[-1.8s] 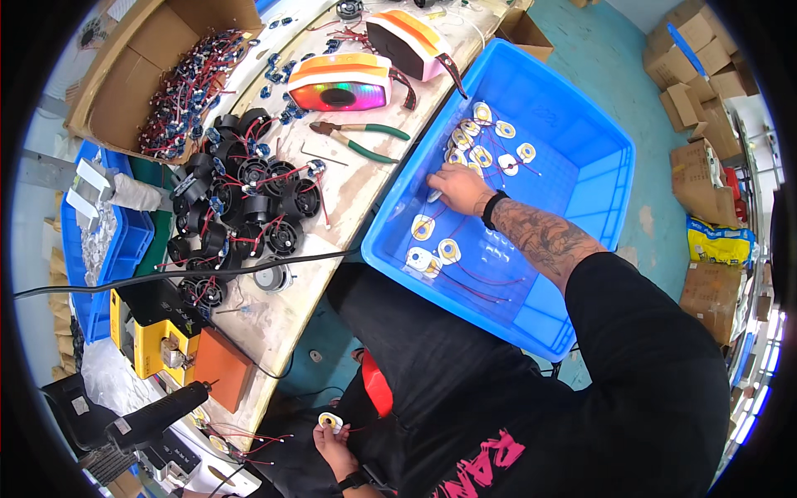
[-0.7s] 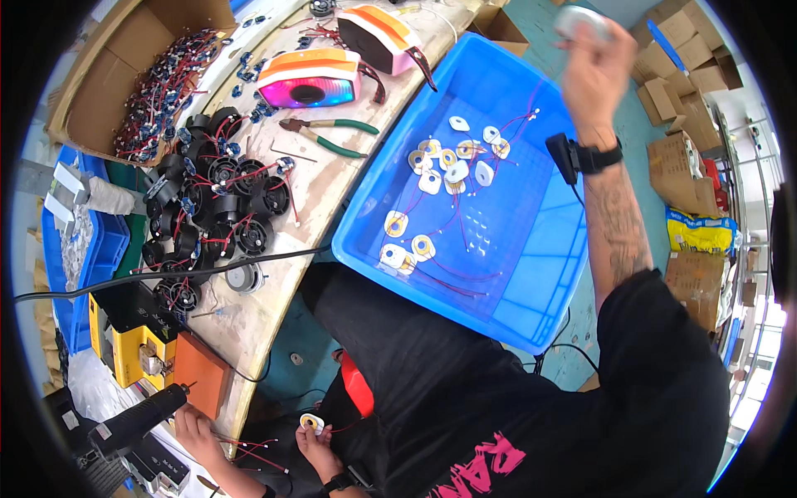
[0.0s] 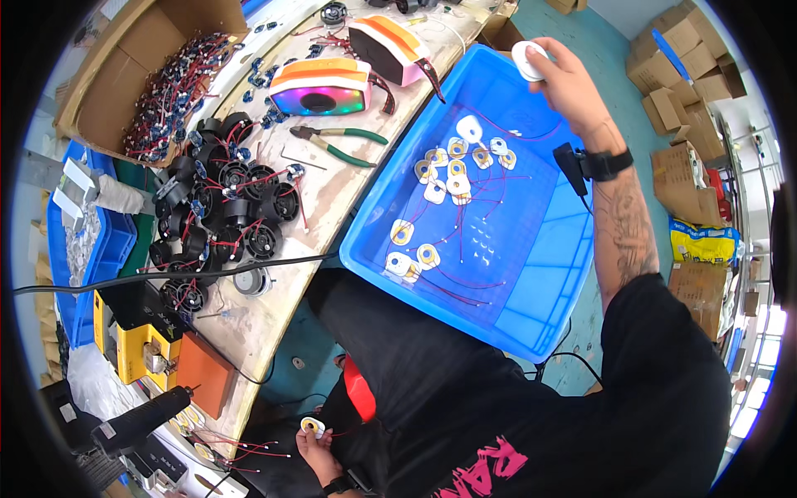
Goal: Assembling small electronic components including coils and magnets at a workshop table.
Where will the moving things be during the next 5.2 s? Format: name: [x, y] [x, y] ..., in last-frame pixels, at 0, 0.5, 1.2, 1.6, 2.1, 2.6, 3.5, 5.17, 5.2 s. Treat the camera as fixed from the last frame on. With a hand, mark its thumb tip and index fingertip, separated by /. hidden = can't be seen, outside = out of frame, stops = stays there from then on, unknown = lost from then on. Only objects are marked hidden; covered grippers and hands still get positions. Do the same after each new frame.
bunch of white wired coils: [529, 60] [467, 139] [491, 118] [454, 134] [457, 133] [445, 147] [647, 23] [427, 261] [426, 261]
right hand: [524, 47]/[520, 47] [463, 155]/[465, 134] [481, 123]/[494, 121] [466, 157]/[453, 133] [455, 150]/[462, 127] [441, 160]/[454, 140] [649, 16]/[650, 6] [442, 276]/[444, 273] [444, 281]/[446, 277]

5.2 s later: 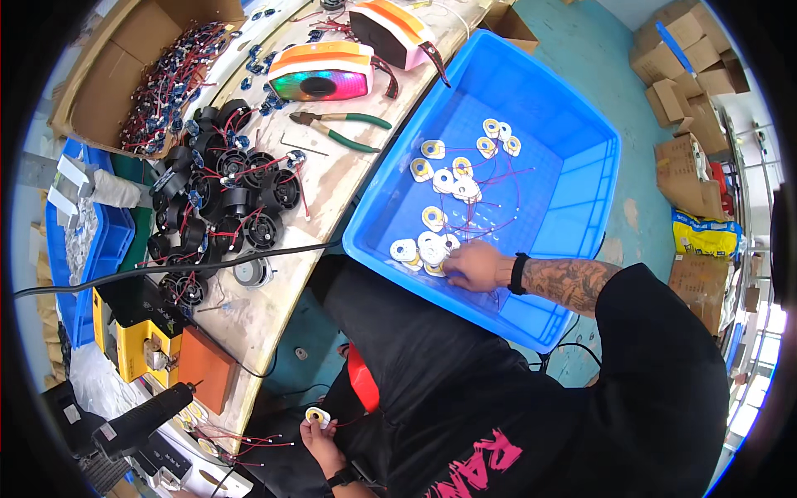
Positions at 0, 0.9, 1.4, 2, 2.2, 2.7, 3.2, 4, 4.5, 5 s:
bunch of white wired coils: [433, 249] [432, 252] [432, 252] [425, 257] [393, 242] [405, 243] [405, 243] [405, 243] [405, 243] hidden
white wired coil with yellow ring: [443, 182] [443, 209] [442, 220] [441, 222] [413, 208] stops
white wired coil with yellow ring: [464, 189] [464, 189] [464, 189] [464, 189] [464, 189] [464, 189] [464, 189] [462, 188] [470, 157] [406, 241]
right hand: [451, 269]/[453, 265] [444, 213]/[439, 207] [449, 226]/[452, 209] [434, 273]/[414, 251] [399, 258]/[383, 234] [420, 175]/[425, 165] [457, 145]/[450, 146] [473, 195]/[462, 178] [481, 151]/[470, 162] [413, 254]/[417, 237]

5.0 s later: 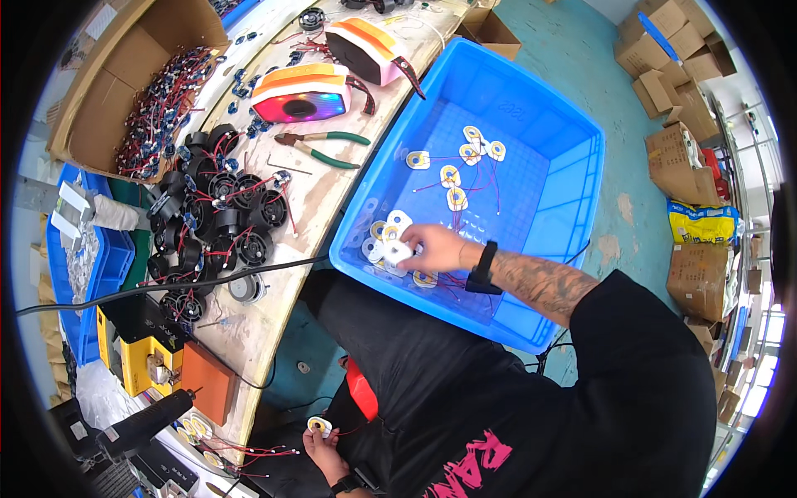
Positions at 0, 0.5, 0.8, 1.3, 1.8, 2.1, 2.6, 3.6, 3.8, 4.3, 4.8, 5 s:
white wired coil with yellow ring: [457, 198] [458, 196] [461, 189] [435, 200] [428, 198] [438, 199] [383, 237] hidden hidden hidden hidden hidden
pair of white wired coils: [478, 149] [478, 149] [478, 149] [478, 149] [478, 149] [478, 149] [478, 149] [458, 165] [455, 167] [457, 171] [445, 177] [441, 166]
right hand: [402, 264]/[406, 247] [451, 210]/[463, 192] [462, 199]/[465, 185] [437, 211]/[444, 191] [427, 197]/[427, 199] [439, 188]/[431, 198] [388, 252]/[382, 235] [444, 193]/[443, 180] [452, 168]/[467, 154] [480, 140]/[479, 136] [442, 181]/[459, 168] [438, 171]/[449, 163]

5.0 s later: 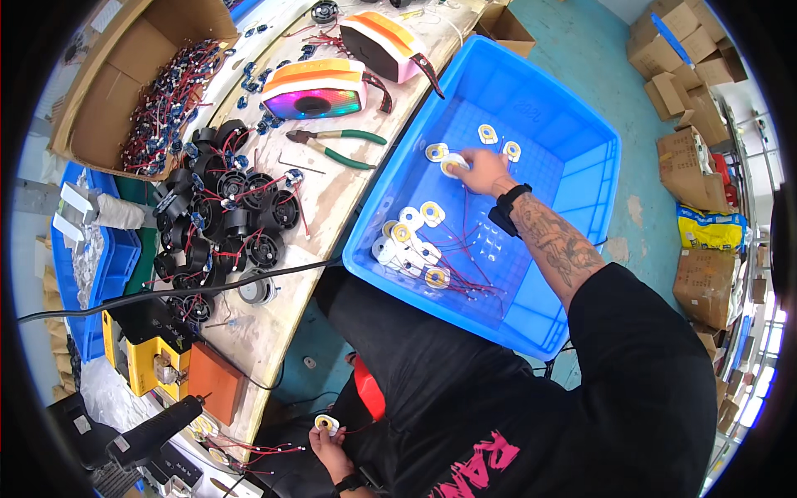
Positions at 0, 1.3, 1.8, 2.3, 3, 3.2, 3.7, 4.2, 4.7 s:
white wired coil with yellow ring: [432, 213] [432, 213] [432, 213] [432, 213] [432, 213] [432, 213] [444, 237] [429, 212] [432, 210]
pair of white wired coils: [455, 164] [419, 246] [419, 246] hidden hidden hidden hidden hidden hidden
white wired coil with yellow ring: [437, 152] [437, 152] [433, 170] [410, 240] [407, 234] [407, 234] hidden hidden hidden
white wired coil with yellow ring: [487, 133] [487, 133] [487, 133] [487, 133] [445, 143] [421, 200] [414, 196] stops
white wired coil with yellow ring: [512, 151] [512, 151] [512, 151] [512, 151] [462, 157] [445, 200] [437, 202] [433, 189] [437, 186]
right hand: [452, 170]/[463, 162] [435, 182]/[436, 178] [432, 181]/[442, 166] [419, 241]/[427, 230] [469, 170]/[470, 167] [460, 216]/[454, 210] [446, 223]/[442, 195] [428, 207]/[427, 183] [437, 163]/[430, 160]

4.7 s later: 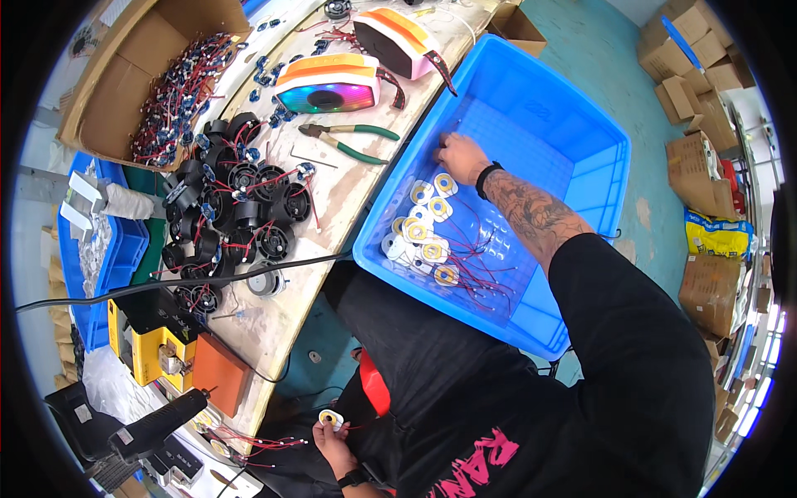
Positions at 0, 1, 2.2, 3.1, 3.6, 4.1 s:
white wired coil with yellow ring: [330, 420] [318, 423] [221, 398] [219, 388] [220, 385] [215, 393]
black electric screwdriver: [159, 422] [159, 422] [101, 420] [180, 335] [181, 304] [176, 316]
left hand: [323, 420]/[328, 419] [311, 428]/[315, 418] [219, 403]/[210, 395] [219, 393]/[209, 389] [219, 391]/[210, 386] [212, 399]/[206, 397]
right hand: [445, 161]/[438, 159] [446, 193]/[453, 170] [100, 436]/[90, 405] [200, 403]/[193, 356] [209, 373]/[212, 346] [213, 370]/[214, 344]

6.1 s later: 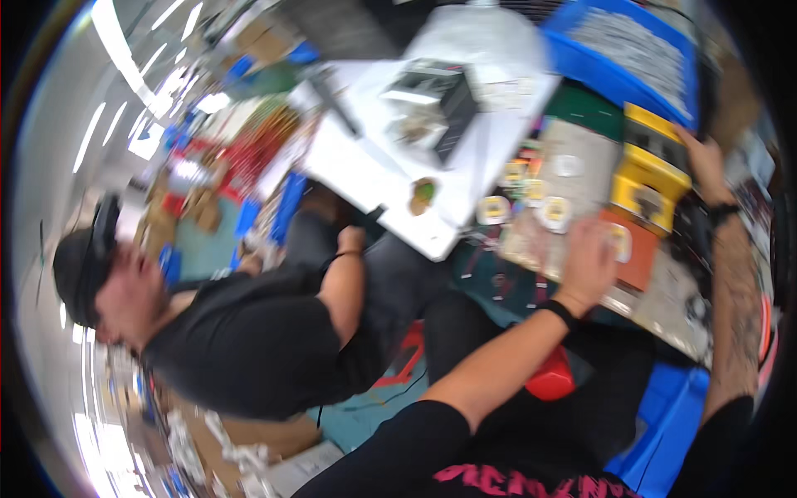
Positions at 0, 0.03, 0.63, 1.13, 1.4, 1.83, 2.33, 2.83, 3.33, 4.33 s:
white wired coil with yellow ring: [618, 243] [624, 243] [605, 234] [608, 233] [602, 233] [593, 236] [588, 235] [586, 234] [589, 237] [566, 225]
black electric screwdriver: hidden hidden hidden hidden hidden [691, 192] [700, 237] stops
left hand: [599, 244]/[595, 223] [617, 245]/[614, 224] [602, 242]/[600, 224] [604, 247]/[601, 226] [603, 244]/[600, 223] [590, 238]/[586, 219] [578, 231]/[569, 221] [583, 234]/[577, 222] [585, 236]/[580, 220] [559, 221]/[555, 205]
right hand: [663, 121]/[667, 130] [683, 126]/[683, 129] [683, 127]/[678, 117] [685, 136]/[680, 124] [690, 152]/[690, 148] [668, 216]/[679, 198] unknown

